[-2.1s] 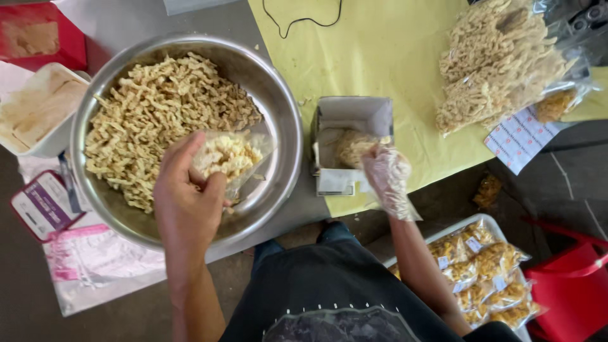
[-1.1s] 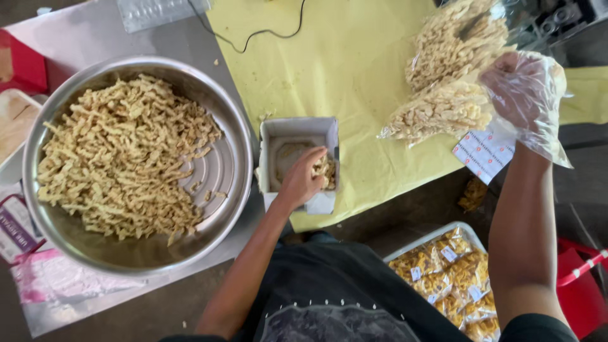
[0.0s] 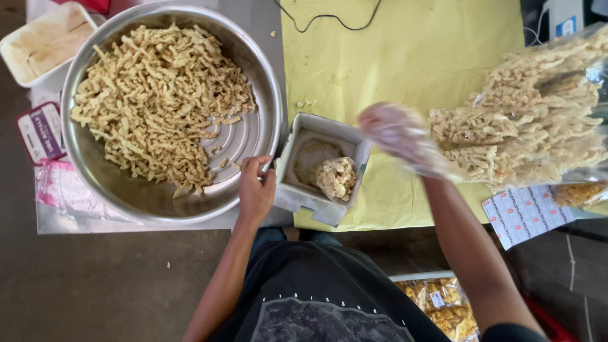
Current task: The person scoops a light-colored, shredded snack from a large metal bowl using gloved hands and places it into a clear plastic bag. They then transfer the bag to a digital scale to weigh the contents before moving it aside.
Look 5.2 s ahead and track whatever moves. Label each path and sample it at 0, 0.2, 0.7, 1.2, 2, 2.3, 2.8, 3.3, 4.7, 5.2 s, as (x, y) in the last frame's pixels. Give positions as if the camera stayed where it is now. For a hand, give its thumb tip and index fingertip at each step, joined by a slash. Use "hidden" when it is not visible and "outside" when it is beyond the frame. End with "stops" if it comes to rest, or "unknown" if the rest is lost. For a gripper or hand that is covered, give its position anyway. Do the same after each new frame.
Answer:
clear bag of snacks: (335, 179) (335, 179) (335, 179) (335, 179) (335, 179) (335, 179) (335, 179) (335, 179) (318, 183) (101, 214)
open cardboard speaker box: (323, 168) (320, 170) (344, 173) (345, 175) (337, 169) (317, 170) stops
left hand: (271, 170)/(269, 157) (255, 196)/(253, 185) (223, 293)/(220, 289) (228, 289)/(227, 284) (224, 290)/(228, 289) (204, 282)/(211, 285) (159, 235)/(162, 242) (246, 168)/(249, 166) (316, 189)/(334, 164) (47, 225)/(34, 179)
right hand: (390, 125)/(378, 122) (308, 149)/(305, 149) (318, 155)/(313, 153) (320, 162)/(316, 160) (323, 151)/(323, 147) (284, 135)/(276, 124) (336, 177)/(344, 167) (373, 246)/(377, 238) (380, 219)/(380, 212) (288, 175)/(288, 171)

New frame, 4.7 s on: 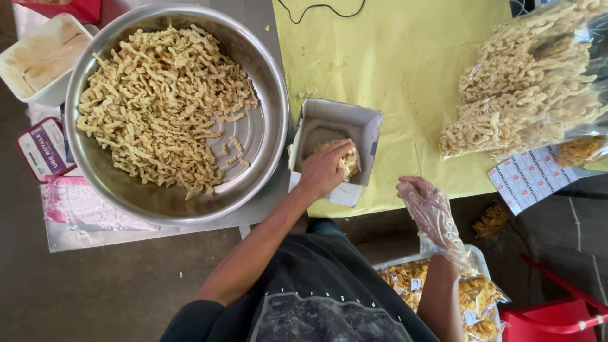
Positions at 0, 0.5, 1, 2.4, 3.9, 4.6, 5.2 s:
clear bag of snacks: (340, 160) (48, 209) outside (83, 195) (537, 97) hidden hidden
large metal bowl of snacks: (177, 114) (177, 114) (177, 114) (177, 114) (177, 114) (187, 130) (165, 128)
left hand: (339, 165)/(355, 139) (127, 197)/(122, 147) (0, 247)/outside (138, 192)/(140, 152) (518, 91)/(515, 69) (137, 208)/(136, 214) (179, 203)/(170, 201)
right hand: (403, 187)/(402, 182) (312, 155)/(311, 151) (218, 168)/(223, 166) (185, 195)/(191, 175) (477, 222)/(475, 217) (283, 185)/(283, 177) (219, 199)/(216, 202)

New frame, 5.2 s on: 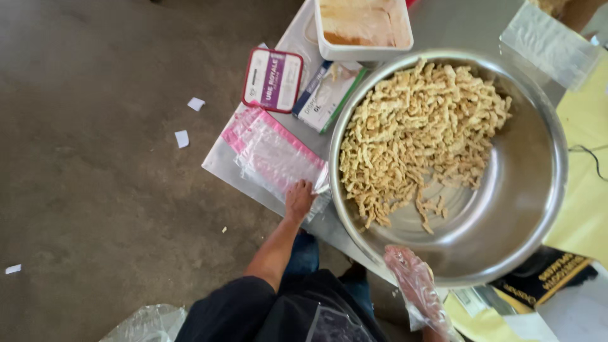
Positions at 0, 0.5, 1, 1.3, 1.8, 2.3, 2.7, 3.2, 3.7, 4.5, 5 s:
clear bag of snacks: (315, 185) (279, 169) (275, 139) (264, 153) (297, 154) (324, 137) (361, 138) (369, 154) (370, 153) (409, 169) (376, 161)
left hand: (317, 196)/(311, 188) (277, 170)/(278, 163) (274, 149)/(268, 151) (254, 137)/(260, 143) (285, 153)/(286, 158) (323, 126)/(322, 138) (354, 146)/(355, 136) (370, 151)/(370, 144) (406, 184)/(416, 161) (398, 190)/(400, 149) (365, 186)/(359, 140)
right hand: (417, 258)/(399, 251) (393, 263)/(396, 255) (370, 184)/(382, 171) (345, 109)/(360, 85) (423, 113)/(427, 93) (461, 178)/(453, 176) (410, 164)/(397, 168) (448, 167)/(427, 158) (484, 172)/(456, 153) (421, 190)/(437, 149) (466, 156)/(473, 154)

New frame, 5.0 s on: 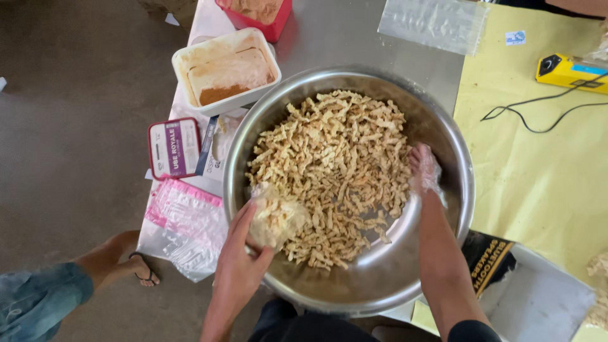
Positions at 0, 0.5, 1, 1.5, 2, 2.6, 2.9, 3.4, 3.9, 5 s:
clear bag of snacks: (275, 217) (271, 212) (289, 211) (291, 225) (287, 233) (263, 234) (281, 225) (320, 225) (307, 226) (307, 253)
left hand: (270, 249)/(251, 201) (261, 245)/(242, 200) (282, 233)/(264, 188) (294, 251)/(273, 202) (275, 252)/(259, 204) (256, 258)/(243, 208) (268, 253)/(257, 203) (312, 250)/(296, 202) (296, 244)/(295, 200) (292, 265)/(295, 218)
right hand: (408, 152)/(418, 146) (324, 152)/(331, 148) (349, 153)/(352, 131) (294, 259)/(296, 199) (371, 219)/(367, 238) (330, 173)/(310, 171) (354, 166)/(335, 159) (368, 217)/(370, 186) (305, 241)/(310, 216) (322, 249)/(336, 227)

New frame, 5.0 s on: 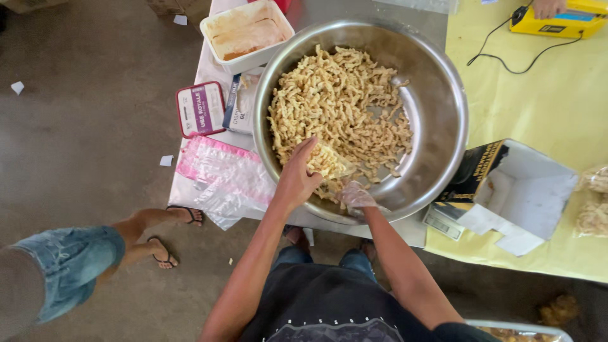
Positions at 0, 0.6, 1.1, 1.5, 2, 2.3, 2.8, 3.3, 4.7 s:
clear bag of snacks: (328, 163) (388, 171) (530, 174) outside outside (521, 229) (570, 219) (553, 194) (505, 214)
open cardboard speaker box: (513, 195) (513, 195) (513, 195) (513, 195) (513, 195) (485, 187) (500, 197) stops
left hand: (317, 174)/(316, 137) (387, 179)/(373, 147) (556, 158)/(560, 104) outside outside (528, 261)/(543, 191) (569, 245)/(596, 179) (551, 199)/(578, 165) (260, 284)/(261, 291)
right hand: (335, 193)/(344, 176) (431, 171)/(426, 149) (579, 209)/(574, 201) (582, 271)/(576, 266) (473, 178)/(474, 175) (448, 178)/(449, 175) (485, 181)/(485, 180) (599, 310)/(603, 309) (393, 274)/(395, 268)

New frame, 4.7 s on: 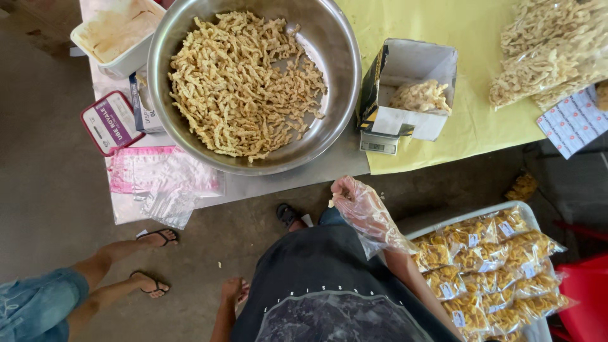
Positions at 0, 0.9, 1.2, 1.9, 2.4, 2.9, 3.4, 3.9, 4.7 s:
clear plastic bag: hidden hidden hidden (231, 178) (208, 162) (159, 176) (136, 162) (179, 154) (205, 137)
left hand: (246, 267)/(250, 272) (260, 268)/(265, 273) (267, 250)/(270, 256) (235, 170)/(232, 177) (213, 168)/(210, 165) (146, 169)/(151, 170) (129, 152)/(138, 161) (176, 144)/(174, 150) (228, 129)/(225, 115)
right hand: (336, 198)/(336, 192) (485, 107)/(493, 103) (443, 85)/(445, 85) (339, 156)/(338, 150) (317, 168)/(319, 164) (318, 125)/(322, 127) (301, 89)/(305, 101) (258, 99)/(244, 105) (269, 50)/(239, 48)

